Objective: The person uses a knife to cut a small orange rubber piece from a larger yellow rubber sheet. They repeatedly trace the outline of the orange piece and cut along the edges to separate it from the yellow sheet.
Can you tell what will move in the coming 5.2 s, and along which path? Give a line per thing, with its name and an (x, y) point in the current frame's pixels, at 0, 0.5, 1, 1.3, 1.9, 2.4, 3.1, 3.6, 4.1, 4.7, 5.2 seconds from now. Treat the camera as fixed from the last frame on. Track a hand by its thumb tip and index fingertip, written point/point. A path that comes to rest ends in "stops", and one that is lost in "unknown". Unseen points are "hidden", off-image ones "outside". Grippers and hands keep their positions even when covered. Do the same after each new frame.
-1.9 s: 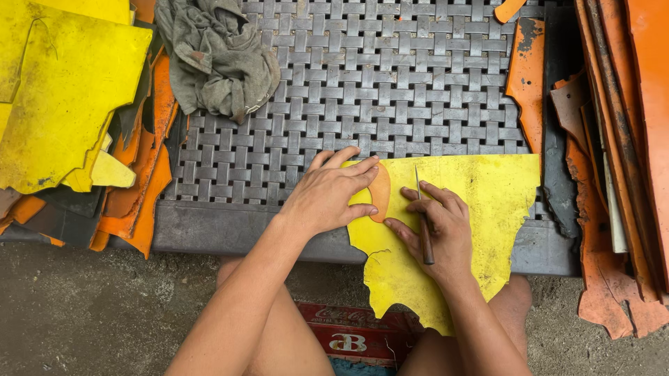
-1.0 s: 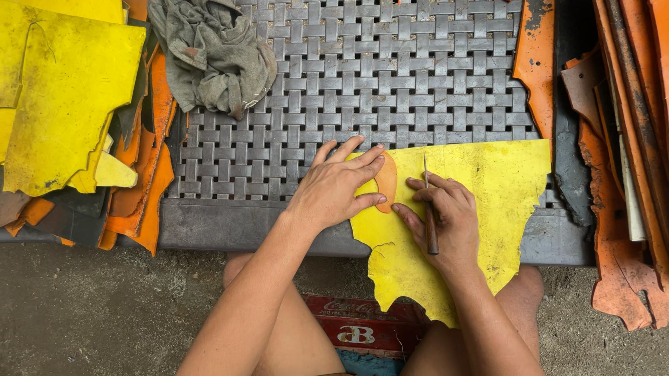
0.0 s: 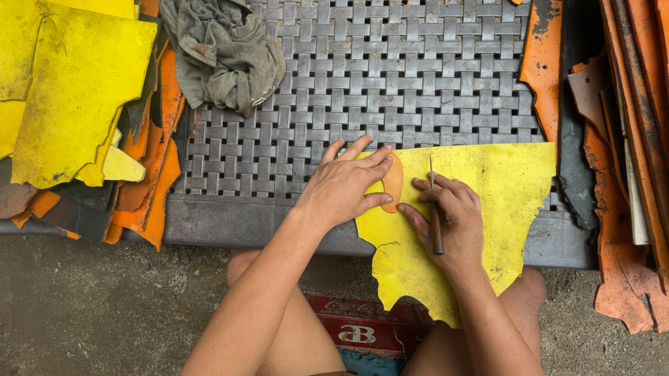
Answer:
small curved orange template piece: (393, 181) (394, 182) (396, 181) (384, 162) (382, 171) (390, 185) (386, 181) (394, 184) (397, 180) (385, 185) (394, 243)
thin knife with brown wooden handle: (435, 208) (436, 209) (437, 209) (436, 214) hidden hidden hidden (473, 115) (400, 110) (480, 75) (489, 259)
left hand: (388, 205)/(388, 164) (391, 206)/(390, 164) (385, 200)/(385, 171) (411, 192)/(408, 196) (402, 202)/(398, 206) (392, 203)/(396, 194) (392, 199)/(394, 186) (403, 180)/(398, 156) (412, 174)/(405, 153) (396, 189)/(388, 157) (386, 276)/(389, 246)
right hand: (401, 209)/(421, 199) (402, 210)/(422, 198) (404, 211)/(425, 200) (410, 217)/(425, 193) (426, 219)/(440, 190) (430, 212)/(443, 189) (436, 202)/(450, 189) (457, 99)/(440, 106) (379, 108)/(383, 126) (437, 80)/(456, 92) (468, 249)/(482, 243)

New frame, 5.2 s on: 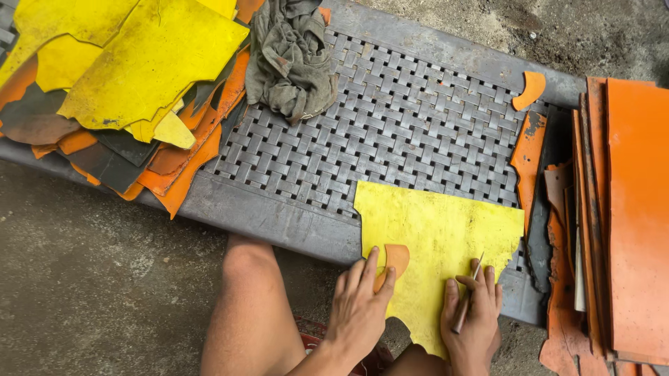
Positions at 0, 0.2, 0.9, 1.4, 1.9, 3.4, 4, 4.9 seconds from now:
small curved orange template piece: (395, 264) (391, 261) (400, 254) (407, 207) stops
thin knife with brown wooden handle: (467, 295) (457, 294) (461, 271) (429, 234) stops
left hand: (382, 293)/(390, 266) (378, 286)/(371, 251) (389, 264)/(390, 236) (400, 219)/(400, 201) (403, 219)/(404, 202) (382, 213)/(403, 201) (382, 213)/(403, 200) (398, 224)/(399, 209)
right hand: (452, 283)/(463, 280) (439, 285)/(451, 278) (450, 266)/(455, 257) (406, 235)/(414, 218) stops

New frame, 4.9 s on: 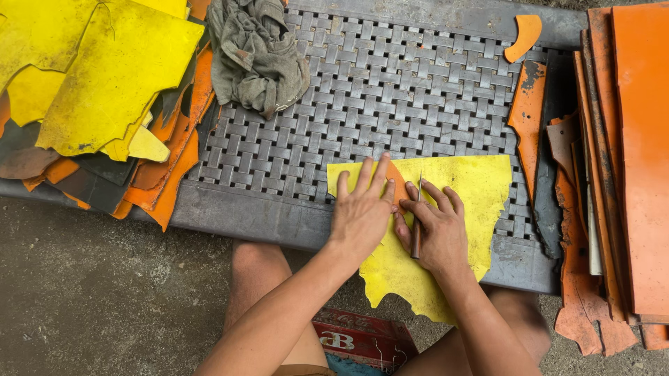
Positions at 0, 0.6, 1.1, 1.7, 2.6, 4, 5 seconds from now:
small curved orange template piece: (397, 185) (399, 187) (401, 188) (403, 189) hidden (388, 178) (403, 202)
thin knife with brown wooden handle: (417, 217) (439, 167) (435, 176) (422, 272) (431, 246) (543, 222) (389, 168)
left hand: (388, 209)/(389, 192) (384, 209)/(383, 200) (386, 210)/(383, 203) (389, 204)/(387, 197) (406, 192)/(407, 192) (402, 198)/(405, 192) (414, 196)/(411, 184)
right hand: (397, 219)/(403, 202) (427, 149)/(411, 164) (417, 163)/(407, 172) (411, 247)/(403, 252) (411, 224)/(408, 236) (519, 183)/(512, 193) (377, 178)/(388, 177)

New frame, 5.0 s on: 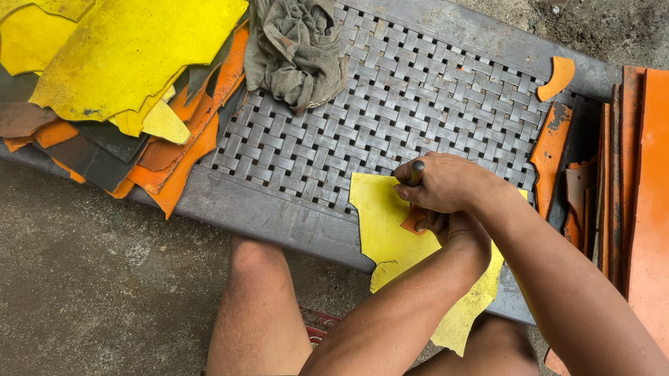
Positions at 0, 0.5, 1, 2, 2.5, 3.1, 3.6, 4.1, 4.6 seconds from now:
yellow rubber sheet with jagged edge: (434, 251) (434, 251) (434, 251) (439, 257) (437, 264) (433, 270) (431, 264) (444, 265) (439, 267)
small curved orange template piece: (414, 217) (417, 212) (418, 209) (385, 251) (389, 265) (398, 248) (393, 251) (449, 218) (445, 219)
thin knife with brown wooden handle: (414, 183) (425, 155) (424, 139) (467, 290) (474, 295) (431, 278) (509, 206) (467, 252) (471, 245)
left hand: (427, 213)/(424, 200) (429, 213)/(426, 197) (428, 214)/(423, 200) (371, 281)/(369, 253) (373, 258)/(394, 236) (386, 270)/(388, 244) (386, 277)/(387, 243) (448, 239)/(448, 209) (438, 240)/(441, 209)
right hand: (401, 192)/(411, 192) (405, 161)/(409, 172) (403, 141)/(416, 159) (455, 280)/(465, 277) (456, 283)/(468, 279) (429, 281)/(413, 250) (495, 192)/(505, 174) (435, 254)/(453, 227) (438, 257)/(457, 220)

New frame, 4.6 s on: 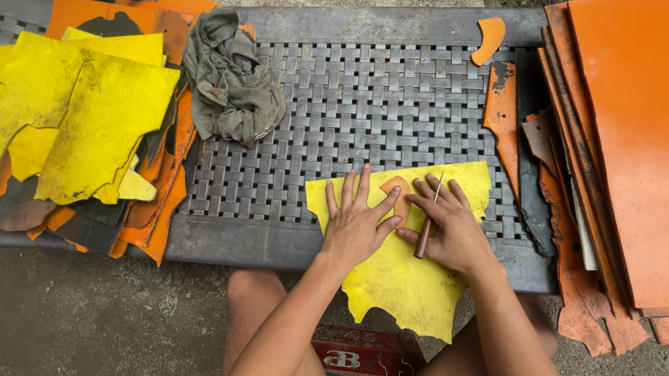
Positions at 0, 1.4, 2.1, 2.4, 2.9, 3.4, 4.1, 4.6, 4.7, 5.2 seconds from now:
thin knife with brown wooden handle: (429, 217) (424, 218) (425, 219) (424, 218) (424, 221) (425, 222) (453, 202) (436, 148) (435, 149) (440, 238)
left hand: (400, 219)/(398, 190) (395, 213)/(391, 190) (394, 212)/(391, 191) (393, 212)/(391, 192) (380, 209)/(391, 192) unknown
right hand: (400, 235)/(410, 196) (395, 229)/(401, 199) (396, 230)/(401, 199) (395, 230)/(402, 199) (396, 232)/(400, 204) (397, 231)/(401, 207) (423, 201)/(426, 191) (419, 138)/(412, 160) (418, 138)/(411, 161) (426, 218)/(422, 228)

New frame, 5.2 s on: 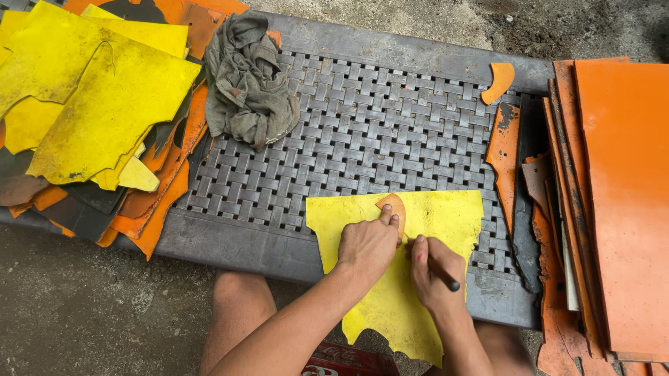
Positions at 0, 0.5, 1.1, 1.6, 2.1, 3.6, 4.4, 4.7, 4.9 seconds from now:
small curved orange template piece: (397, 212) (397, 244) (394, 240) (392, 237) (393, 236) (396, 221) (362, 280) (365, 272) (385, 252)
thin knife with brown wooden handle: (432, 263) (398, 294) (533, 279) (395, 200) (387, 198) (503, 234) (432, 284) (442, 289) (432, 275)
left hand: (392, 236)/(392, 216) (388, 236)/(388, 229) (395, 227)/(397, 228) (415, 243)/(412, 242) (417, 242)/(410, 237) (396, 266)/(387, 269) (341, 270)/(353, 257) (356, 290)/(352, 261) (377, 270)/(372, 239)
right hand: (420, 243)/(415, 252) (389, 277)/(388, 259) (527, 243)/(504, 228) (376, 205)/(388, 217) (372, 207)/(384, 212) (470, 217)/(472, 210) (421, 274)/(431, 268) (430, 276)/(432, 264) (409, 271)/(417, 251)

